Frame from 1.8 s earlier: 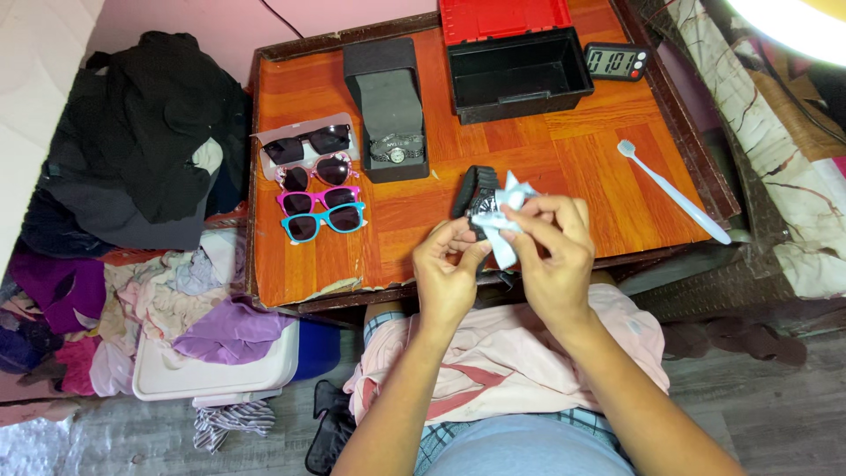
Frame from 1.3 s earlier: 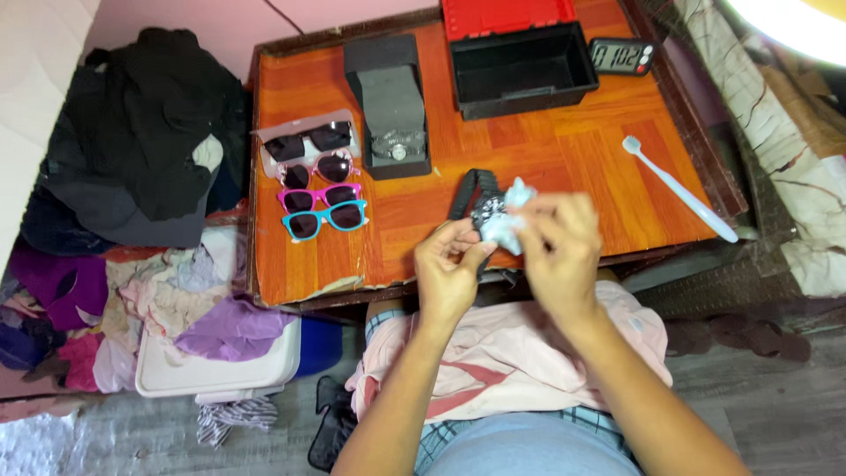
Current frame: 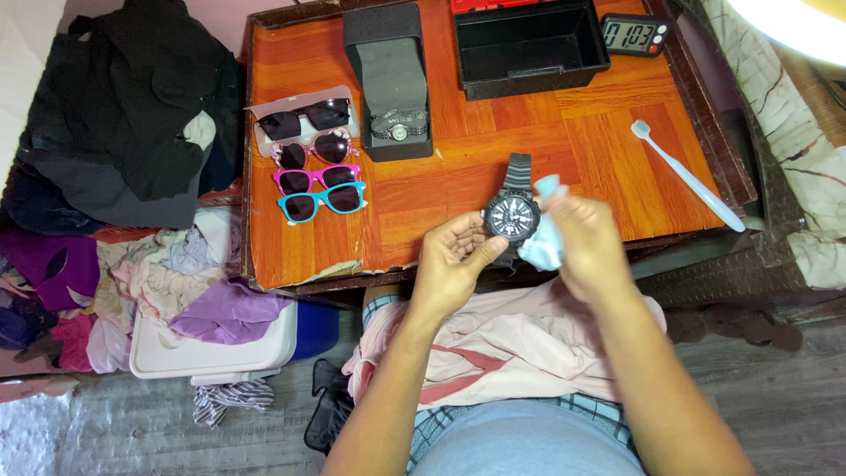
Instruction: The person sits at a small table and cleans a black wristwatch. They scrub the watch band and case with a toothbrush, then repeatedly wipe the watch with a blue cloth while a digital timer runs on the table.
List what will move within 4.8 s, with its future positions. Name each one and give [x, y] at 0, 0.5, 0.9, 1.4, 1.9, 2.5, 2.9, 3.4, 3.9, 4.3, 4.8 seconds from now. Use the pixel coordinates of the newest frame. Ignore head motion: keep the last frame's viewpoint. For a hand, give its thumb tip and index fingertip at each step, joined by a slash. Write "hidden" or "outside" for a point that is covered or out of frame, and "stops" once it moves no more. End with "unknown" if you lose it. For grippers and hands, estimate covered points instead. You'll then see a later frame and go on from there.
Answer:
black wristwatch: [512, 217] [515, 225] [516, 232] [515, 229] [520, 234] [521, 232] [514, 231] [500, 222] [499, 217] [498, 214] [496, 223]
light blue cloth: [545, 233] [548, 199] [525, 215] [545, 215] [568, 181] [540, 198] [544, 207] [525, 229] [498, 232] [499, 240] [550, 195]
left hand: [507, 239]/[506, 223] [507, 245]/[512, 212] [506, 250]/[509, 219] [500, 249]/[502, 213] [506, 256]/[507, 219] [505, 253]/[506, 218] [503, 250]/[502, 214] [493, 247]/[491, 204] [491, 244]/[489, 204] stops
right hand: [552, 190]/[531, 200] [542, 194]/[559, 180] [531, 211]/[532, 203] [540, 205]/[543, 188] [568, 176]/[570, 162] [556, 197]/[548, 183] [558, 209]/[544, 193] [544, 221]/[512, 207] [528, 234]/[496, 216] [527, 228]/[494, 221] [563, 193]/[559, 174]

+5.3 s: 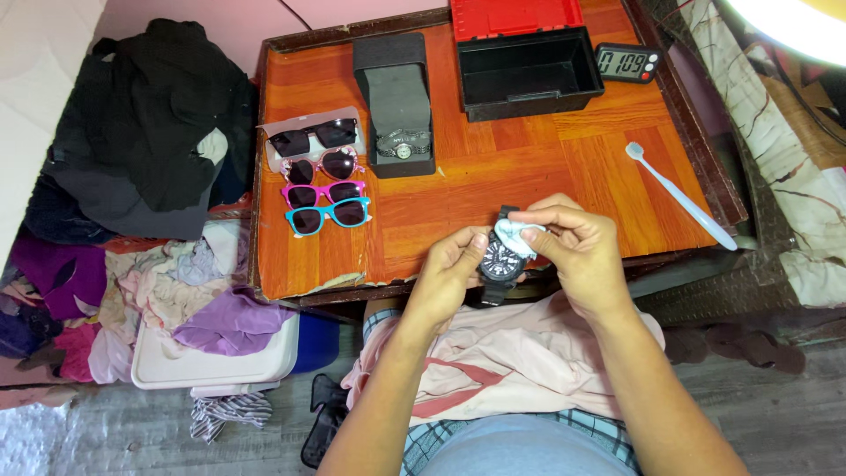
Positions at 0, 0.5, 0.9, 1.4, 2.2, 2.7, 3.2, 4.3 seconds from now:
black wristwatch: [501, 258] [484, 226] [483, 227] [502, 266] [502, 278] [499, 274] [507, 277] [501, 281]
light blue cloth: [517, 237] [488, 257] [484, 262] [503, 244] [502, 232] [500, 230] [500, 230] [493, 232]
left hand: [482, 237]/[504, 236] [462, 219]/[478, 211] [462, 225]/[474, 208] [486, 236]/[495, 231] [499, 256]/[500, 221] [496, 255]/[493, 216] [501, 259]/[497, 218] [497, 260]/[488, 209]
right hand: [519, 234]/[512, 218] [504, 255]/[494, 247] [513, 250]/[505, 241] [520, 237]/[519, 223] [502, 245]/[497, 217] [505, 247]/[495, 219] [513, 239]/[503, 230] [508, 238]/[493, 225]

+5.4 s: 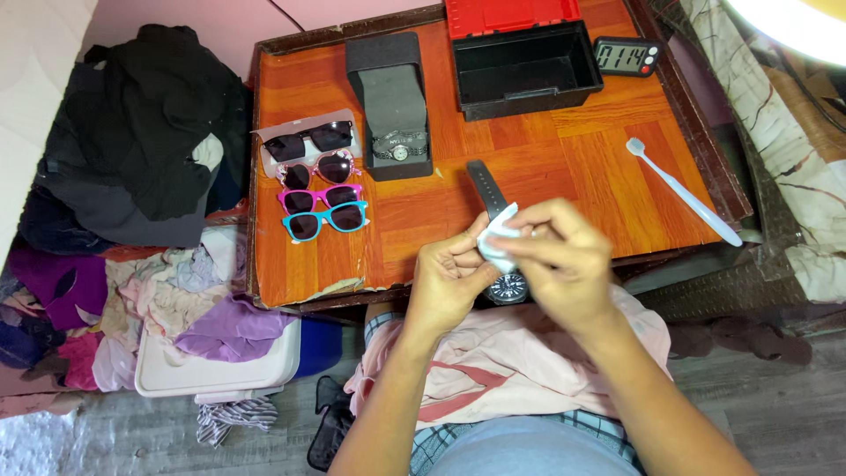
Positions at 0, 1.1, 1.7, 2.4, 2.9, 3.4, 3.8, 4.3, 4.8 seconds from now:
black wristwatch: [506, 283] [495, 295] [493, 316] [495, 323] [492, 322] [489, 322] [489, 323] [487, 325] [482, 324]
light blue cloth: [498, 238] [501, 217] [494, 214] [493, 219] [490, 229] [489, 239] [484, 200] [487, 226] [486, 248]
left hand: [504, 263]/[495, 211] [490, 251]/[498, 218] [493, 263]/[488, 203] [499, 269]/[502, 220] [494, 268]/[494, 213] [490, 265]/[482, 205] [488, 267]/[487, 213] [489, 270]/[490, 213] [481, 270]/[480, 215]
right hand: [514, 245]/[500, 233] [510, 223]/[501, 216] [510, 219]/[486, 214] [508, 228]/[487, 214] [503, 235]/[486, 226] [502, 243]/[483, 235] [496, 207]/[482, 197] [497, 232]/[483, 221] [497, 254]/[481, 245]

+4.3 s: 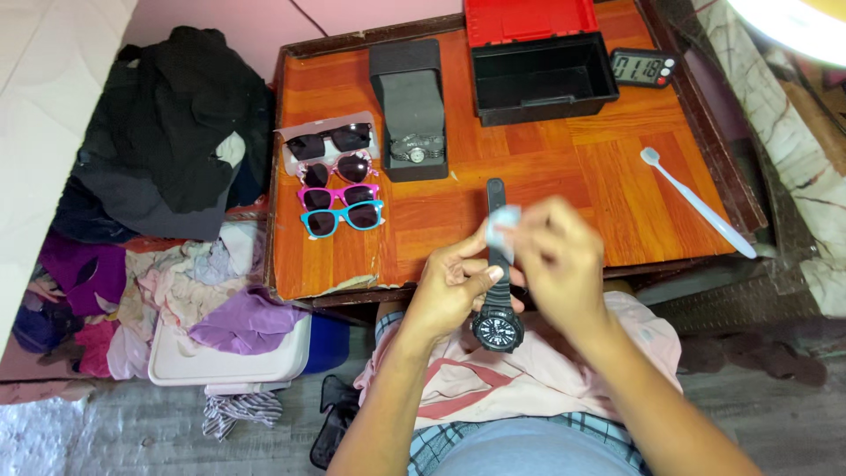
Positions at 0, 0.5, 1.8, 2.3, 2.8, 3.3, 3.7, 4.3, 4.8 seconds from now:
light blue cloth: [502, 229] [500, 251] [527, 243] [532, 233] [562, 226] [544, 226] [504, 226] [506, 243] [508, 239]
left hand: [502, 273]/[505, 218] [495, 273]/[495, 219] [515, 283]/[531, 271] [510, 277]/[528, 262] [506, 269]/[520, 254] [516, 276]/[532, 261] [513, 275]/[529, 266] stops
right hand: [512, 235]/[499, 224] [511, 257]/[496, 248] [521, 242]/[510, 238] [528, 235]/[519, 207] [550, 218]/[540, 212] [548, 198]/[547, 219] [567, 203]/[518, 227] [522, 238]/[507, 244] [534, 229]/[500, 241]

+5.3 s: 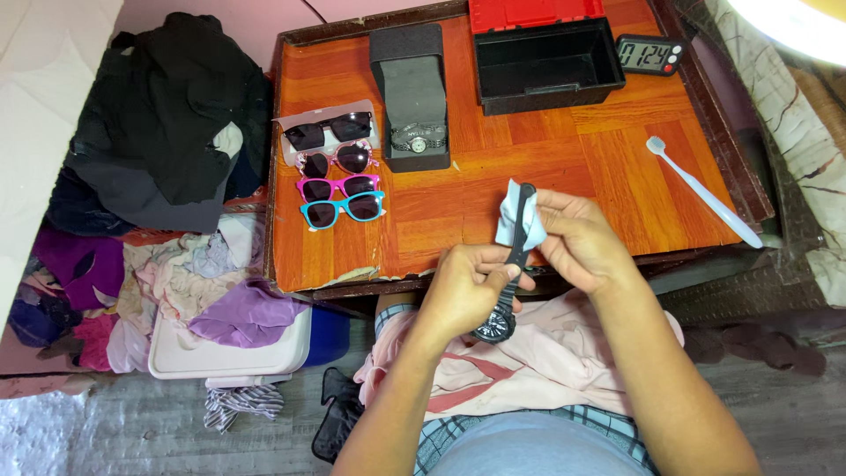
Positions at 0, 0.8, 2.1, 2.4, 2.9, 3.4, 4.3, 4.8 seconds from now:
black wristwatch: [494, 321] [494, 311] [493, 313] [495, 311] [508, 315] [500, 305] stops
light blue cloth: [520, 219] [503, 234] [560, 200] [562, 198] [547, 244] [539, 235] [504, 224] [512, 216]
right hand: [532, 206]/[514, 198] [514, 230]/[492, 249] [567, 196]/[559, 189] [575, 200]/[580, 205] [556, 202]/[572, 212] [537, 240]/[547, 233] [528, 215]/[506, 214] [519, 209]/[514, 229]

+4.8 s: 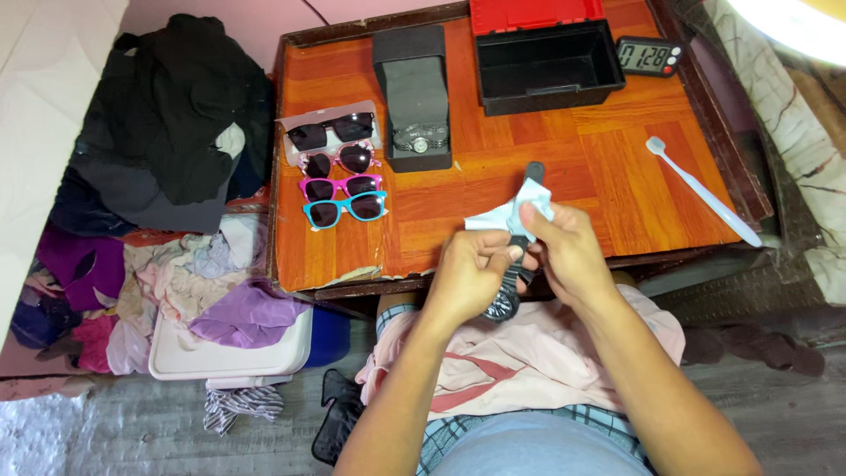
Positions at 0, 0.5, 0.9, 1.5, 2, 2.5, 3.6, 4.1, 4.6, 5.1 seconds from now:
black wristwatch: [501, 300] [520, 280] [548, 261] [538, 253] [525, 235] [514, 226] [519, 223] [499, 214] [486, 208] [498, 216]
light blue cloth: [516, 213] [536, 192] [569, 174] [552, 205] [575, 190] [530, 233] [538, 235] [523, 269] [504, 261] [501, 264]
left hand: [518, 253]/[531, 250] [528, 251]/[540, 236] [529, 297]/[526, 257] [527, 271]/[523, 249] [519, 256]/[513, 243] [515, 250]/[504, 234] [515, 250]/[505, 235] [500, 238]/[489, 224] [485, 232]/[480, 219] [498, 240]/[490, 228]
right hand: [523, 205]/[517, 226] [553, 189]/[540, 201] [591, 165]/[554, 170] [559, 217]/[556, 217] [572, 195]/[566, 196] [540, 223]/[533, 200] [554, 217]/[537, 209] [508, 258]/[502, 246] [526, 253]/[505, 230] [502, 258]/[492, 242]

